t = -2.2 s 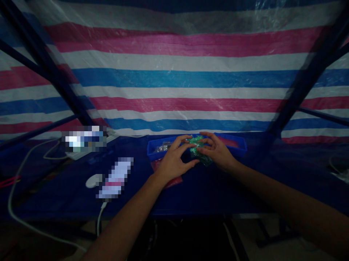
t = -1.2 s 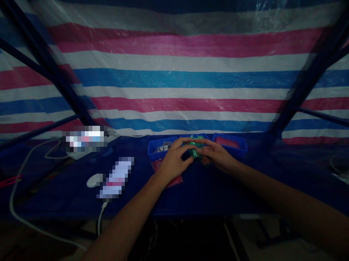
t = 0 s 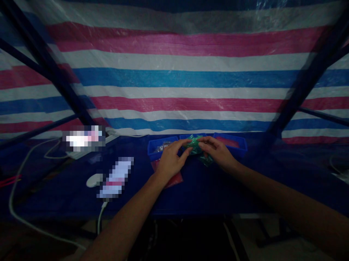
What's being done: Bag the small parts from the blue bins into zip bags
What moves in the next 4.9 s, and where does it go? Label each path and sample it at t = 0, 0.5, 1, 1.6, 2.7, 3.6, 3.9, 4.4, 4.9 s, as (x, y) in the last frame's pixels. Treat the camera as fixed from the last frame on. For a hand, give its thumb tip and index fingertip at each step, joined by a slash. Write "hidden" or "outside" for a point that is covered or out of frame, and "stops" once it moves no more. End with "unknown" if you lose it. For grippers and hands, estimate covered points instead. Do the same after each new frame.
small clear bag of green parts: (207, 160) (207, 160) (207, 160) (202, 159) (195, 149) (196, 150) (195, 144) (196, 147) (195, 143)
left hand: (191, 149)/(193, 142) (194, 152)/(192, 146) (194, 158)/(195, 159) (192, 155)/(193, 157) (198, 158)/(198, 143) (196, 157)/(200, 145) (192, 150)/(192, 145) (199, 159)/(198, 145) (192, 149)/(192, 147)
right hand: (200, 145)/(198, 143) (202, 143)/(203, 140) (196, 149)/(191, 144) (198, 164)/(200, 160) (199, 149)/(195, 140) (200, 148)/(207, 155) (202, 141)/(199, 145) (200, 146)/(199, 141) (198, 151)/(198, 151)

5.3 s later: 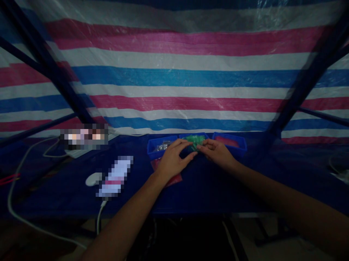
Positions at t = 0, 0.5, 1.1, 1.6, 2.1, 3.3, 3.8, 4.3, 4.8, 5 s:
pink zip bag with metal parts: hidden hidden hidden hidden (176, 176) (192, 167) (194, 165) (196, 153) (201, 158) (200, 153)
left hand: (195, 154)/(195, 146) (192, 151)/(193, 145) (187, 146)/(186, 133) (189, 146)/(189, 137) (186, 144)/(187, 137) (189, 147)/(191, 142) (189, 148)/(191, 143) (193, 151)/(193, 141) (191, 148)/(193, 146) (190, 146)/(191, 145)
right hand: (197, 148)/(201, 150) (198, 148)/(196, 155) (201, 146)/(198, 134) (198, 153)/(195, 142) (189, 189)/(177, 185) (193, 176)/(185, 161) (197, 162)/(189, 151) (198, 148)/(198, 138) (199, 147)/(196, 148) (210, 133)/(199, 144)

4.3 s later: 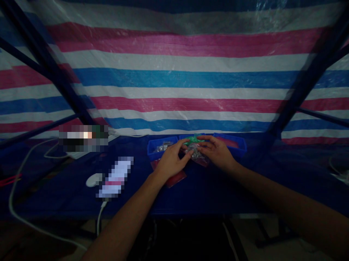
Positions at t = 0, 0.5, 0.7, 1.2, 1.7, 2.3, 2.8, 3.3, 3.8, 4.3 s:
pink zip bag with metal parts: (196, 154) (201, 159) (200, 154) (194, 152) (197, 155) (195, 154) (192, 154) (194, 151) stops
left hand: (193, 152)/(193, 142) (191, 149)/(193, 147) (190, 147)/(191, 146) (190, 148)/(191, 142) (191, 152)/(194, 150) (191, 149)/(191, 148) (188, 148)/(189, 138) (199, 159)/(199, 147) (190, 148)/(192, 145) (190, 148)/(189, 136)
right hand: (198, 149)/(198, 139) (199, 148)/(196, 149) (210, 133)/(198, 145) (200, 146)/(200, 145) (197, 151)/(198, 143) (198, 149)/(200, 143) (198, 148)/(200, 144) (198, 149)/(198, 144) (200, 146)/(201, 138) (200, 146)/(201, 143)

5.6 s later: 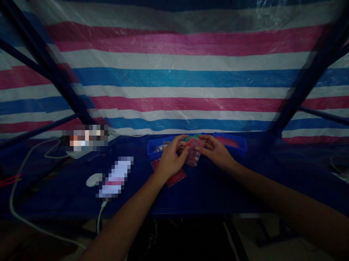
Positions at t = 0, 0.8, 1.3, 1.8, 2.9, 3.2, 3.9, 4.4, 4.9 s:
pink zip bag with metal parts: (193, 152) (196, 147) (192, 149) (193, 152) (195, 148) (230, 124) (228, 139) stops
pink zip bag with metal parts: hidden hidden hidden hidden hidden (176, 176) (176, 176) (182, 172) (190, 151)
left hand: (190, 148)/(190, 138) (188, 146)/(188, 140) (193, 151)/(194, 151) (191, 150)/(192, 138) (192, 151)/(183, 129) (188, 148)/(186, 131) (185, 145)/(186, 136) (186, 145)/(186, 136) (198, 158)/(197, 141)
right hand: (197, 149)/(199, 139) (200, 145)/(204, 143) (197, 149)/(196, 148) (198, 148)/(198, 144) (202, 146)/(200, 141) (232, 120)/(231, 117) (191, 174)/(184, 162) (195, 175)/(187, 174) (199, 151)/(197, 145)

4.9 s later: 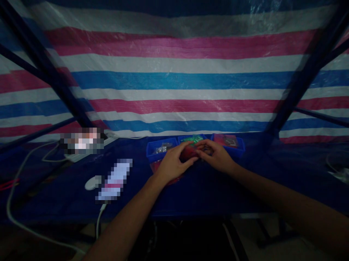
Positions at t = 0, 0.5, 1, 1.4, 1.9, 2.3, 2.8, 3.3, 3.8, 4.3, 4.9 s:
pink zip bag with metal parts: (189, 153) (192, 155) (190, 153) (192, 155) (196, 153) (190, 152) (197, 154) (224, 139) (224, 140) (227, 140) (227, 140)
pink zip bag with metal parts: hidden hidden hidden hidden hidden hidden hidden (173, 177) (173, 177) (171, 172) (193, 150)
left hand: (197, 160)/(196, 143) (190, 150)/(189, 139) (198, 159)/(197, 146) (189, 150)/(191, 140) (187, 150)/(187, 138) (191, 152)/(194, 148) (191, 154)/(185, 132) (189, 151)/(186, 133) (184, 154)/(186, 152) (180, 179)/(186, 177) (197, 149)/(202, 142)
right hand: (197, 152)/(195, 146) (196, 152)/(197, 144) (197, 151)/(198, 147) (198, 151)/(198, 140) (199, 149)/(201, 146) (197, 151)/(196, 147) (201, 148)/(198, 148) (227, 136)/(230, 138) (227, 133)/(232, 137) (200, 151)/(203, 154) (198, 154)/(196, 149)

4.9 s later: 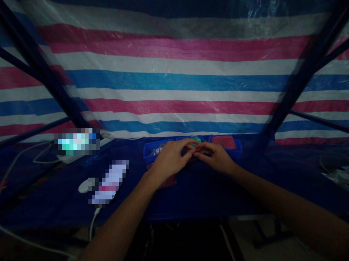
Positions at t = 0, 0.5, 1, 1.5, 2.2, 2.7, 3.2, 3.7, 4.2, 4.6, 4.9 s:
pink zip bag with metal parts: (191, 152) (194, 154) (193, 151) (192, 155) (195, 158) (191, 154) (191, 156) (194, 149) (228, 131) (221, 142) (221, 142)
left hand: (195, 151)/(200, 143) (193, 157)/(192, 147) (186, 148)/(189, 145) (190, 150)/(191, 146) (189, 151)/(190, 143) (194, 155)/(198, 150) (192, 158)/(192, 143) (190, 150)/(183, 136) (187, 148)/(182, 136) (184, 149)/(186, 139) (175, 147)/(183, 141)
right hand: (196, 156)/(193, 150) (199, 146)/(199, 144) (200, 143)/(198, 140) (198, 147)/(197, 144) (197, 153)/(197, 149) (199, 146)/(198, 148) (196, 154)/(195, 149) (201, 147)/(201, 130) (225, 128)/(224, 121) (207, 143)/(207, 140) (184, 196)/(169, 180)

